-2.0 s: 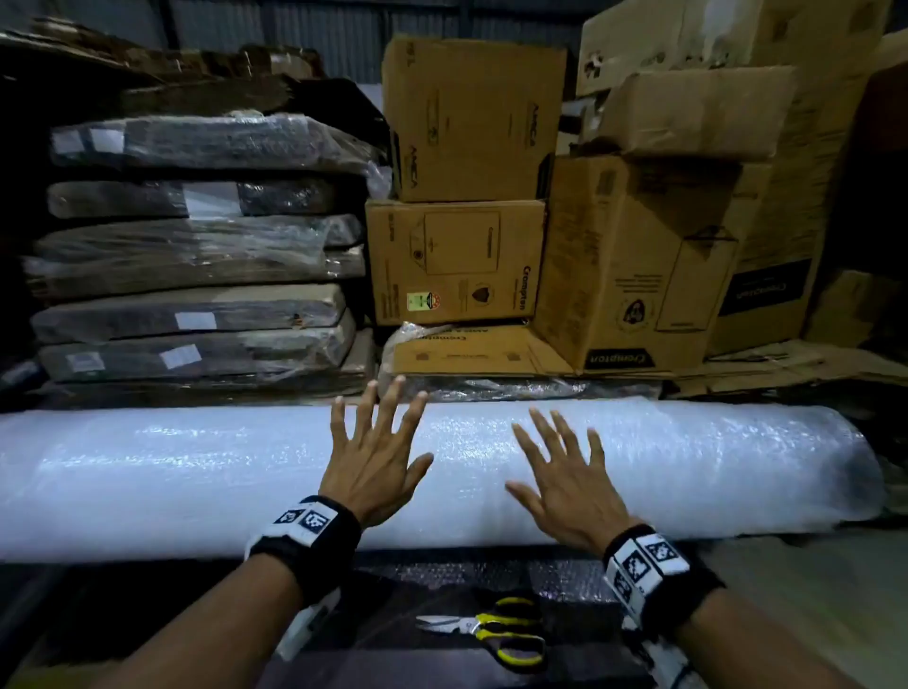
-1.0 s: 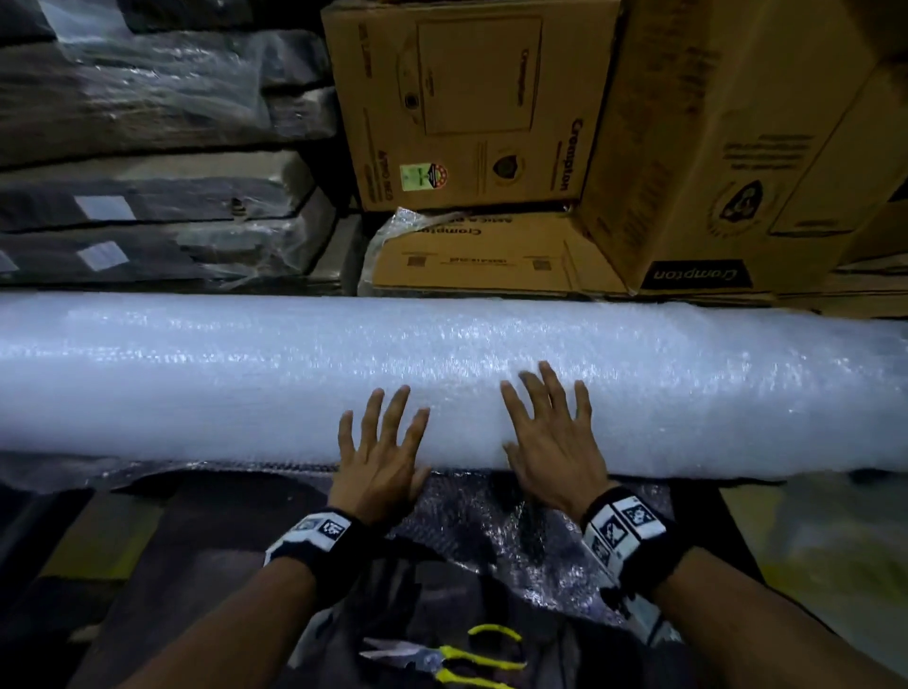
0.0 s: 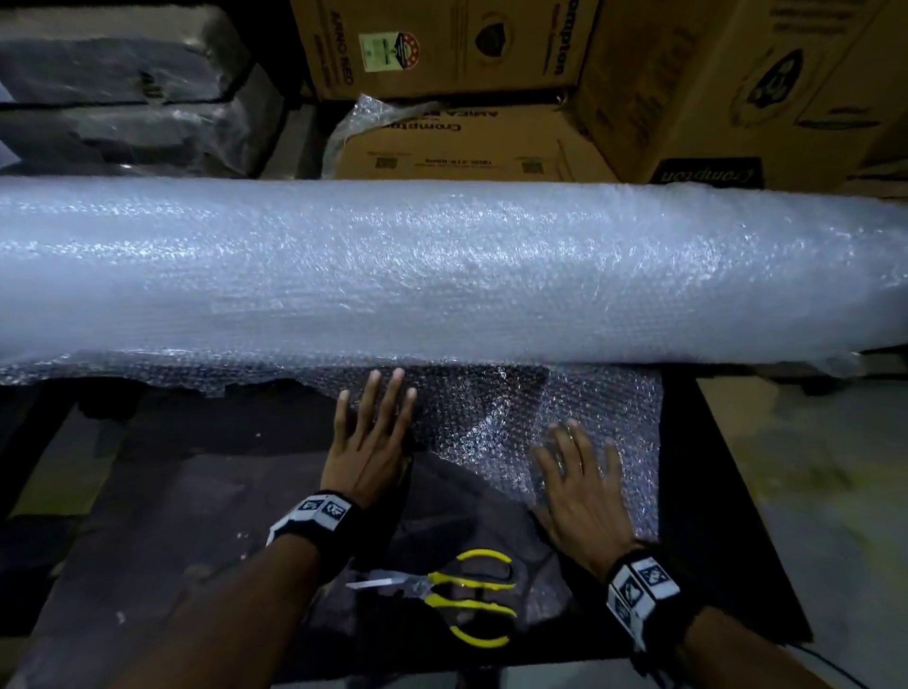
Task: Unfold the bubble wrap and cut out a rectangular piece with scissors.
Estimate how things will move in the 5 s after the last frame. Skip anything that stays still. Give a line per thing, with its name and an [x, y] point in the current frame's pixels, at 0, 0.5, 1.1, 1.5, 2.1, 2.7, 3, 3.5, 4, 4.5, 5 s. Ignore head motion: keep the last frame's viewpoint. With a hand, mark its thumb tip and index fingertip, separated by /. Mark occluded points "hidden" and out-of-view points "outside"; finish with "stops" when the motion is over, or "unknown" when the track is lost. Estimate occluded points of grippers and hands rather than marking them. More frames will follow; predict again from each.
large bubble wrap roll: [440, 277] [445, 278] [418, 287] [409, 304] [408, 338] [405, 326] [408, 291] [404, 282] [390, 288] stops
left hand: [404, 457]/[406, 394] [382, 436]/[374, 376] [326, 467]/[338, 419] [313, 523]/[326, 482] [318, 584]/[331, 541] [415, 433]/[390, 354] [436, 396]/[418, 333] [380, 515]/[356, 459] [364, 686]/[370, 601] [389, 644]/[398, 567] [387, 630]/[388, 605]
right hand: [534, 520]/[543, 459] [597, 507]/[581, 467] [636, 524]/[610, 484] [619, 563]/[604, 541] [660, 679]/[613, 624] [645, 680]/[608, 635] [647, 674]/[605, 629] [649, 686]/[609, 628] outside/[530, 677] outside/[496, 648] outside/[481, 659]

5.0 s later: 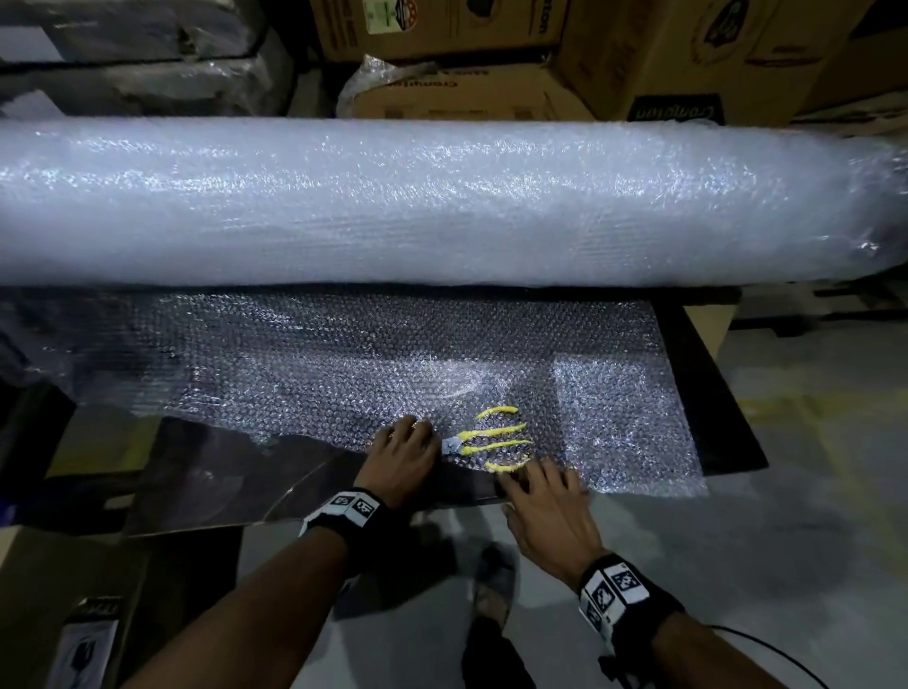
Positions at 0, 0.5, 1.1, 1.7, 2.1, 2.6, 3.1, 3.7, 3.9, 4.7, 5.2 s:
yellow-handled scissors: [470, 442] [471, 442] [474, 490] [483, 604] [541, 618] [598, 593] [611, 616] [589, 573] [586, 571] [578, 562] [570, 551]
left hand: [431, 468]/[427, 458] [435, 468]/[426, 466] [438, 499]/[431, 473] [424, 576]/[404, 579] [488, 563]/[478, 565] [546, 493]/[559, 450] [523, 531]/[537, 474] [528, 484]/[532, 464] [529, 473]/[537, 460] [534, 467]/[537, 456] [535, 461]/[540, 449]
right hand: [512, 517]/[507, 484] [506, 504]/[501, 470] [522, 557]/[518, 540] outside [586, 656]/[569, 653] [613, 625]/[620, 643] [618, 651]/[585, 663] [592, 585]/[559, 610] [591, 577]/[560, 608] [583, 570]/[555, 598] [576, 561]/[546, 586]

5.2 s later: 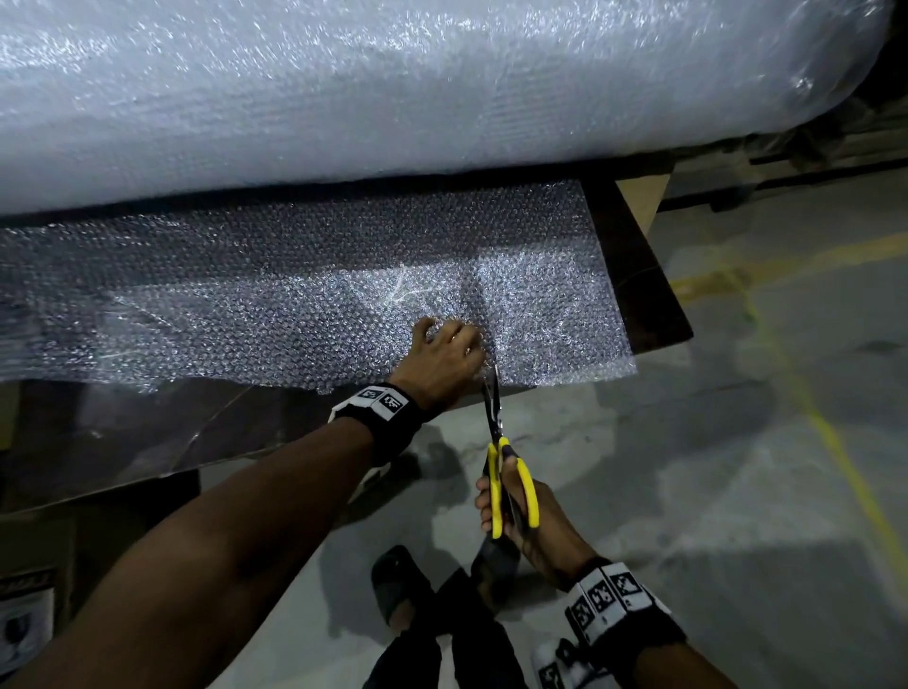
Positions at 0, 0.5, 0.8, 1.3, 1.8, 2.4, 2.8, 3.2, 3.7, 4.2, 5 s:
yellow-handled scissors: [501, 448] [512, 439] [511, 439] [508, 439] [508, 424] [506, 408] [504, 394] [502, 386] [500, 369] [496, 354] [497, 343]
left hand: [464, 365]/[469, 352] [465, 397]/[467, 368] [457, 426]/[467, 379] [452, 412]/[468, 377] [452, 406]/[472, 378] [458, 404]/[472, 382] [460, 372]/[463, 347] [465, 366]/[460, 324] [471, 364]/[460, 324] [468, 364]/[462, 325] [458, 359]/[450, 308]
right hand: [504, 457]/[479, 484] [509, 447]/[495, 476] [497, 445]/[494, 478] [489, 451]/[496, 483] [484, 419]/[491, 468] [477, 403]/[491, 453] [484, 386]/[487, 441] [478, 383]/[492, 436] [477, 361]/[489, 414] [476, 342]/[488, 396] [474, 333]/[490, 385]

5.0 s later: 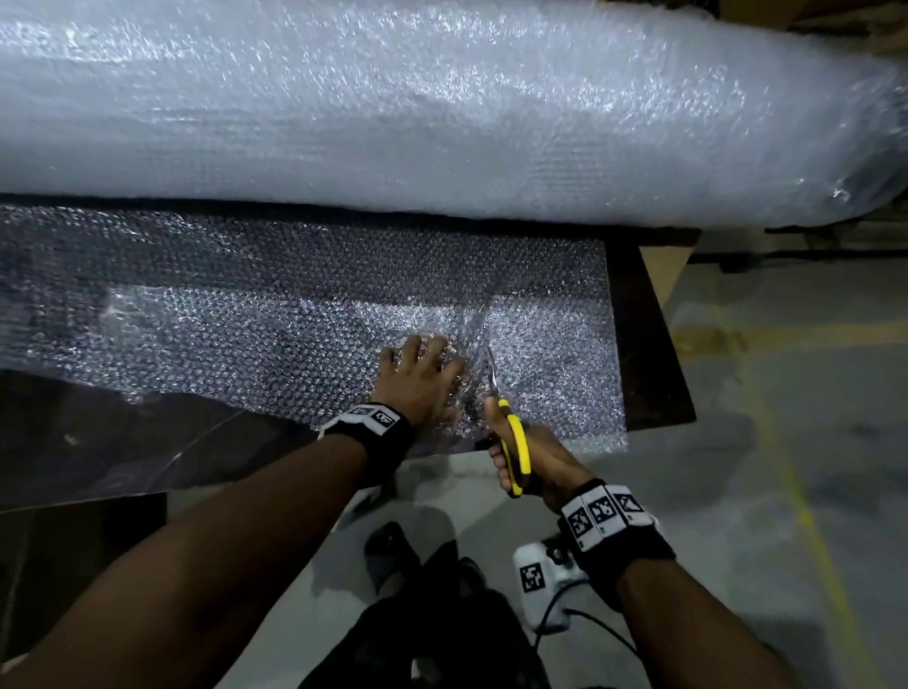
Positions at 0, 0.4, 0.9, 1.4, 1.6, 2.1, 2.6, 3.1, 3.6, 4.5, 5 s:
yellow-handled scissors: [504, 409] [512, 411] [506, 421] [516, 414] [516, 407] [517, 410] [523, 408] [517, 398] [515, 385] [514, 386] [511, 368]
left hand: [459, 411]/[459, 356] [460, 411]/[460, 354] [458, 430]/[464, 383] [453, 429]/[462, 380] [454, 427]/[463, 380] [454, 433]/[471, 405] [476, 477]/[503, 415] [469, 478]/[500, 417] [460, 475]/[492, 423] stops
right hand: [481, 397]/[489, 450] [490, 399]/[498, 451] [483, 442]/[489, 456] [515, 412]/[497, 452] [509, 407]/[498, 449] [511, 402]/[503, 451] [517, 397]/[507, 448] [504, 381]/[504, 442] [498, 367]/[499, 428] [496, 379]/[507, 432] [499, 348]/[497, 413]

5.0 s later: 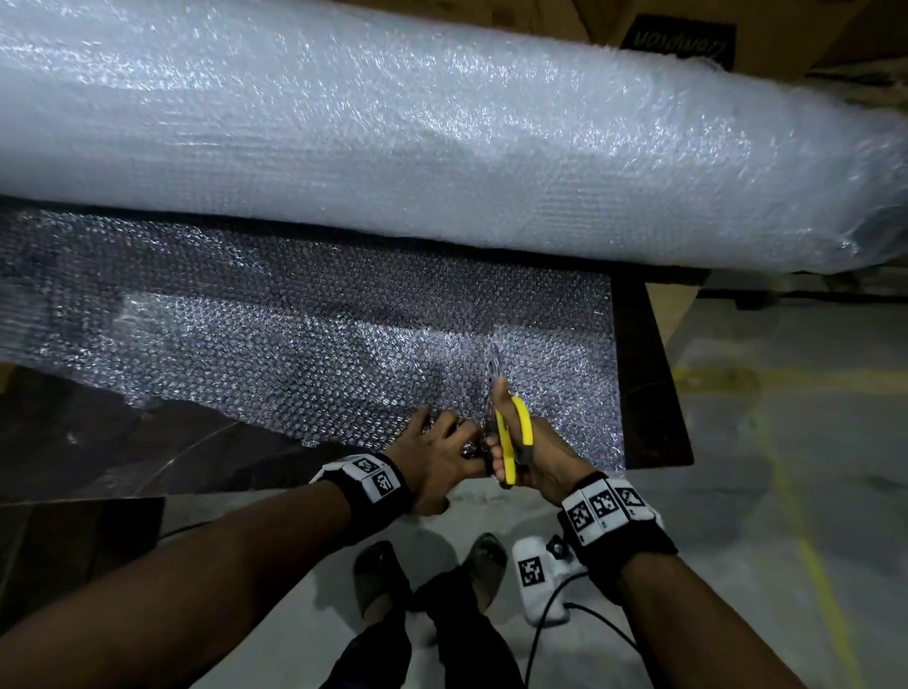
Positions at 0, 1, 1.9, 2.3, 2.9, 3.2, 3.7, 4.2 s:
yellow-handled scissors: [504, 398] [506, 369] [518, 376] [560, 385] [712, 390] [720, 364] [709, 339] [716, 339]
left hand: [444, 499]/[485, 455] [446, 499]/[489, 455] [445, 495]/[481, 455] [451, 483]/[497, 450] [597, 461]/[587, 426] [622, 437]/[601, 419] [610, 391]/[596, 379] [605, 365]/[589, 354]
right hand: [493, 377]/[487, 442] [488, 349]/[486, 409] [507, 355]/[488, 427] [550, 418]/[548, 436] [712, 408]/[709, 438] [747, 398]/[710, 405] [729, 347]/[709, 372] [733, 336]/[730, 370]

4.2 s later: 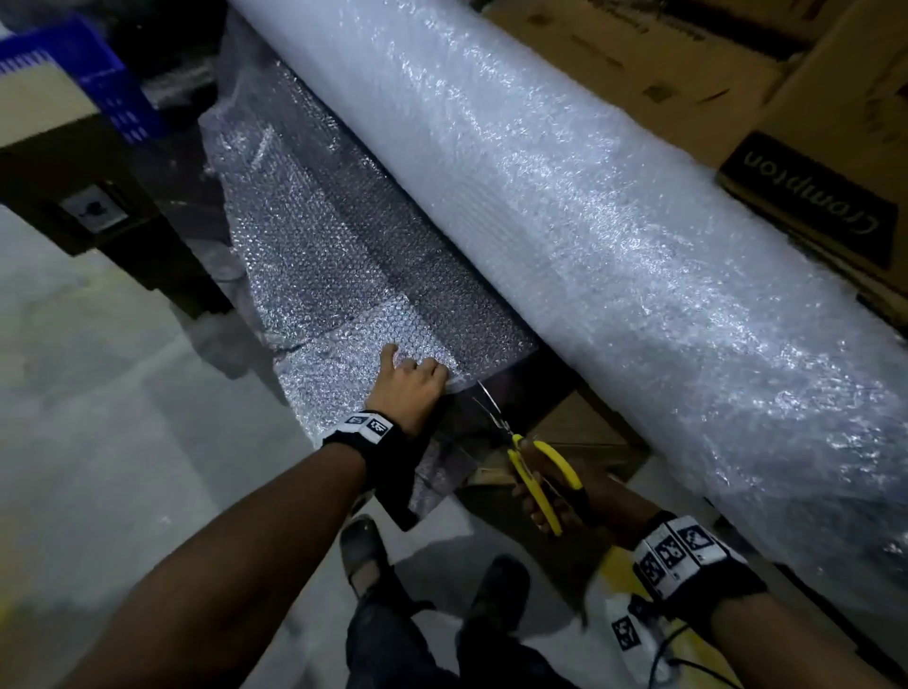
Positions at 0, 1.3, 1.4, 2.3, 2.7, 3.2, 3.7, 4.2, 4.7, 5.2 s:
yellow-handled scissors: [518, 446] [508, 425] [507, 424] [490, 405] [482, 388] [477, 380] [473, 377] [468, 367] [459, 359] [454, 351]
left hand: [432, 386]/[435, 371] [447, 413]/[436, 399] [448, 411]/[438, 399] [454, 410]/[443, 393] [453, 415]/[443, 394] [452, 410]/[446, 386] [426, 401]/[412, 357] [426, 402]/[411, 355] [424, 404]/[408, 341] [423, 405]/[411, 342]
right hand: [520, 448]/[516, 496] [502, 437]/[514, 460] [508, 440]/[511, 458] [473, 404]/[496, 443] [459, 391]/[485, 433] [459, 384]/[484, 419] [456, 379]/[481, 419] [446, 364]/[474, 399] [437, 348]/[464, 394] [434, 337]/[457, 398]

